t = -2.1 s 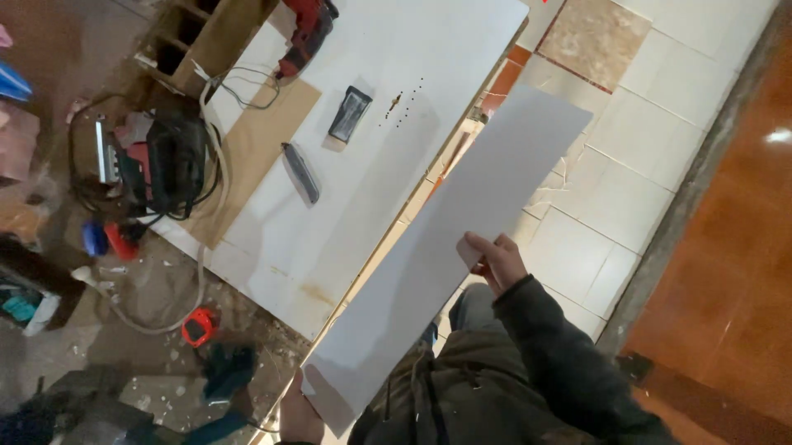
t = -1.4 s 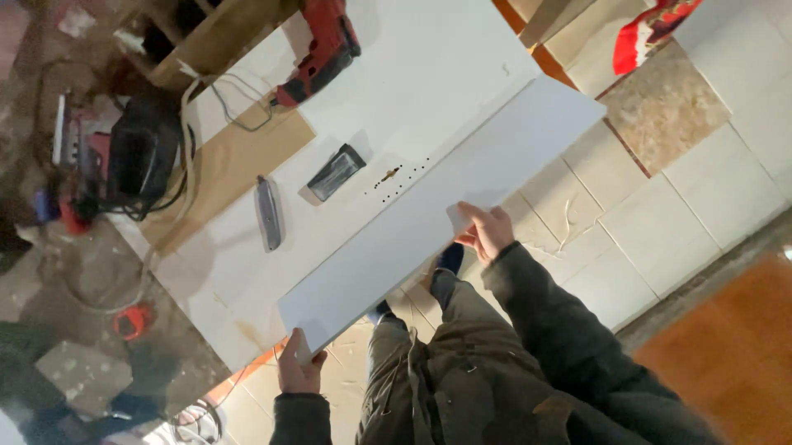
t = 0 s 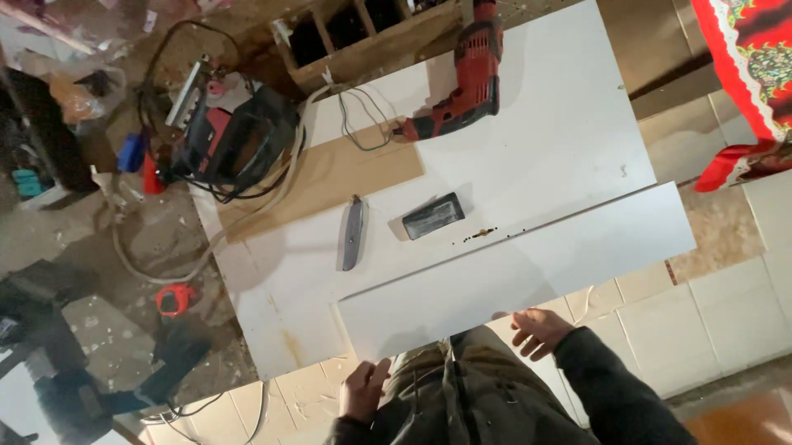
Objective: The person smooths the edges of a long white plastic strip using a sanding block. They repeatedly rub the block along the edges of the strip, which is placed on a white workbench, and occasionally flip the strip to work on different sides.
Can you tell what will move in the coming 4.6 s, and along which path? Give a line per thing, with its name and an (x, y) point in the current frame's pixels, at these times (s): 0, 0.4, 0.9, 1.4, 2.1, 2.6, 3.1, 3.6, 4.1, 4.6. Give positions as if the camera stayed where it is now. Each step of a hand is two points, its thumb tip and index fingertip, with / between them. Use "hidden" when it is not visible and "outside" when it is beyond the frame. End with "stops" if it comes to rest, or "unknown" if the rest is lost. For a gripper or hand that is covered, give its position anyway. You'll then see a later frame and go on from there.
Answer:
long white plastic strip: (514, 272) (514, 272) (514, 272) (514, 272) (514, 272) (516, 288) stops
black sanding block: (433, 215) (438, 216) (525, 237) (648, 252) (708, 246) (690, 228) (702, 237) (691, 223) (670, 202) (668, 180)
left hand: (384, 360)/(382, 371) (437, 241)/(422, 208) (526, 239)/(539, 238) (653, 264)/(652, 258) (675, 250)/(651, 221) (649, 224)/(626, 195) stops
right hand: (516, 315)/(515, 329) (475, 347)/(476, 353) (576, 281)/(565, 263) (697, 254)/(670, 248) (712, 251)/(712, 228) (688, 236)/(716, 204) (691, 238)/(718, 206) (686, 223)/(712, 194) (671, 210)/(697, 179) (668, 192)/(700, 159)

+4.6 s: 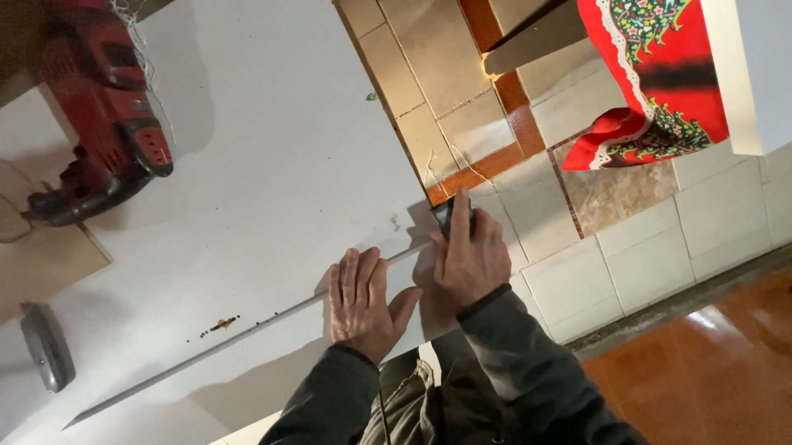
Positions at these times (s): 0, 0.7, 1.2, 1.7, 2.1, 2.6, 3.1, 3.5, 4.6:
black sanding block: (449, 220) (476, 284) (461, 250) (455, 217) (463, 245) (450, 204) (458, 223) (449, 209) (480, 290)
right hand: (439, 245)/(473, 202) (459, 287)/(485, 251) (450, 261)/(470, 224) (449, 242)/(479, 203) (448, 256)/(472, 218) (440, 228)/(469, 183) (457, 246)/(480, 204) (443, 231)/(466, 185) (464, 290)/(491, 253)

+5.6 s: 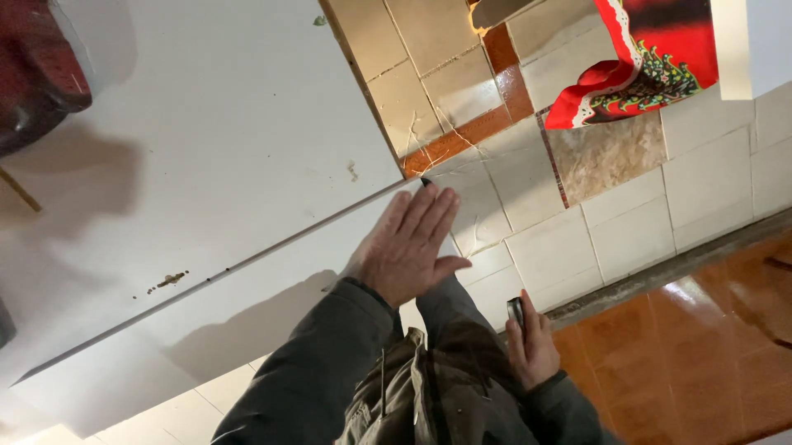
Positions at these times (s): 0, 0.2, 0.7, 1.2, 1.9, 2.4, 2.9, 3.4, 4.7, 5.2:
long white plastic strip: (254, 314) (256, 317) (225, 333) (255, 313) (265, 313) (259, 313) (261, 316) (261, 314) (248, 321) (264, 310)
black sanding block: (517, 316) (519, 301) (487, 283) (327, 340) (346, 332) (369, 319) (444, 292) (411, 301) (357, 317) (301, 342)
left hand: (467, 263)/(451, 196) (472, 313)/(466, 247) (320, 311)/(271, 275) (276, 289)/(243, 272) (274, 291)/(247, 273) (274, 288)/(247, 272) (273, 289)/(244, 272) (272, 290)/(242, 272) (253, 309)/(212, 283) (122, 373)/(69, 377)
right hand: (513, 324)/(529, 293) (513, 313)/(528, 281) (485, 293)/(504, 259) (326, 350)/(308, 336) (339, 352)/(320, 343) (357, 333)/(337, 330) (436, 305)/(415, 290) (414, 308)/(391, 297) (363, 321)/(348, 314) (310, 342)/(279, 341)

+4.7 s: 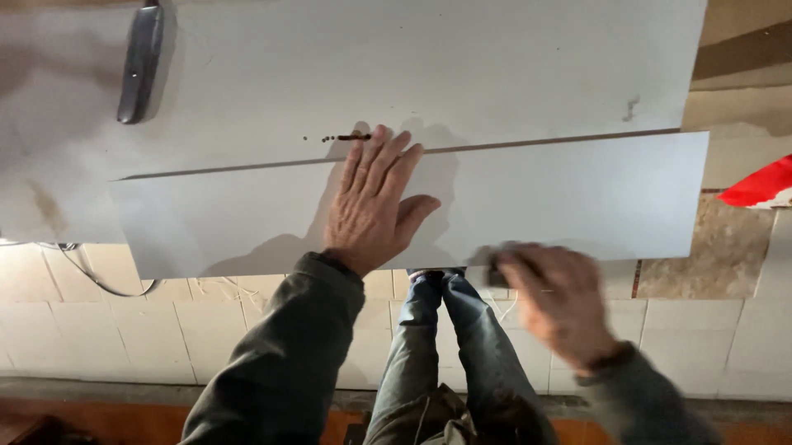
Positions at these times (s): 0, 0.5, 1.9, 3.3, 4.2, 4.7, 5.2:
long white plastic strip: (415, 210) (416, 214) (288, 237) (372, 222) (376, 224) (380, 222) (354, 217)
black sanding block: (520, 268) (448, 266) (253, 294) (488, 277) (448, 157) (141, 192) (189, 183)
left hand: (427, 199)/(404, 147) (228, 208)/(175, 183) (207, 235)/(184, 183) (198, 241)/(188, 187) (350, 280)/(312, 209) (340, 263)/(346, 233) (319, 253)/(317, 225)
right hand: (523, 276)/(513, 259) (448, 273)/(430, 251) (261, 301)/(228, 287) (484, 281)/(483, 265) (457, 189)/(444, 130) (154, 218)/(115, 169) (201, 212)/(165, 161)

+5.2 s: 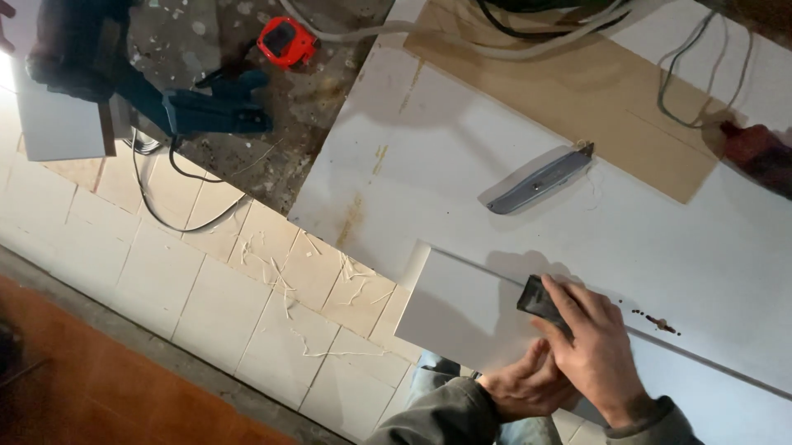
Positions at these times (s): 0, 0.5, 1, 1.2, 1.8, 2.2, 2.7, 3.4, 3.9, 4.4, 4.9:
long white plastic strip: (637, 389) (603, 364) (604, 372) (579, 369) (618, 379) (615, 387) (567, 389) (561, 385) (570, 388) (566, 398) (553, 383)
black sanding block: (546, 303) (500, 276) outside outside outside (540, 301) (426, 254) (422, 281) (410, 310) (392, 341) (385, 370)
left hand: (564, 386)/(575, 363) (545, 375)/(564, 360) (561, 392)/(580, 360) (534, 379)/(548, 354) (563, 378)/(586, 360) (561, 377)/(585, 368) (533, 397)/(529, 341) (533, 349)/(515, 303) (542, 332)/(531, 293) (526, 328)/(514, 292) (498, 310)/(504, 285)
right hand: (528, 323)/(538, 276) (497, 298)/(511, 252) outside outside (784, 430)/outside (537, 324)/(537, 282) (431, 271)/(394, 245) (419, 300)/(379, 290) (409, 322)/(369, 315) (400, 333)/(359, 332) (390, 347)/(352, 352)

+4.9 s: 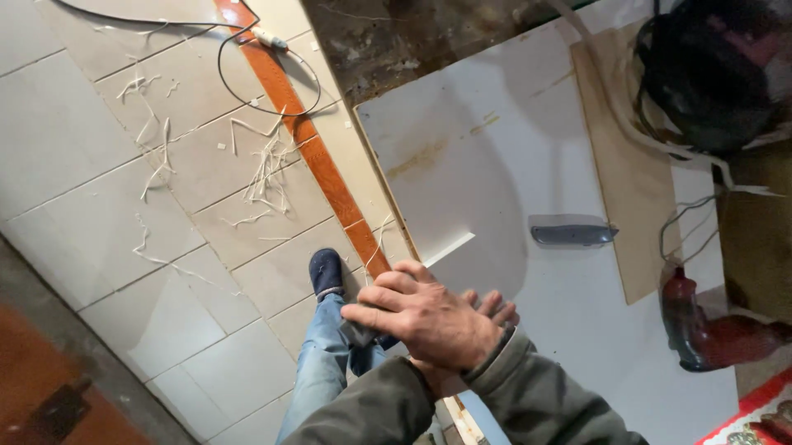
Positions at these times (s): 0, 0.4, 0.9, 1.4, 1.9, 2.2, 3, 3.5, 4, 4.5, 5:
long white plastic strip: (501, 402) (514, 394) (539, 416) (507, 415) (545, 413) (519, 405) (558, 444) (530, 403) (531, 418) (530, 420) (522, 418)
black sanding block: (369, 329) (540, 176) (535, 185) (535, 185) (535, 185) (535, 185) (535, 185) (523, 178) (497, 246) (495, 251) (416, 303)
left hand: (472, 318)/(499, 300) (501, 362)/(514, 309) (457, 258)/(424, 198) (448, 339)/(445, 347) (476, 310)/(443, 285) (444, 303)/(424, 294) (534, 369)/(550, 334) (536, 347)/(538, 307) (531, 346)/(533, 301) (535, 348)/(535, 315) (479, 294)/(508, 276)
right hand: (398, 309)/(358, 295) (532, 203)/(535, 157) (516, 368)/(547, 339) outside outside outside (562, 317)/(594, 297) (513, 202)/(531, 154) (507, 257)/(487, 219) (503, 275)/(468, 242) (444, 295)/(416, 271)

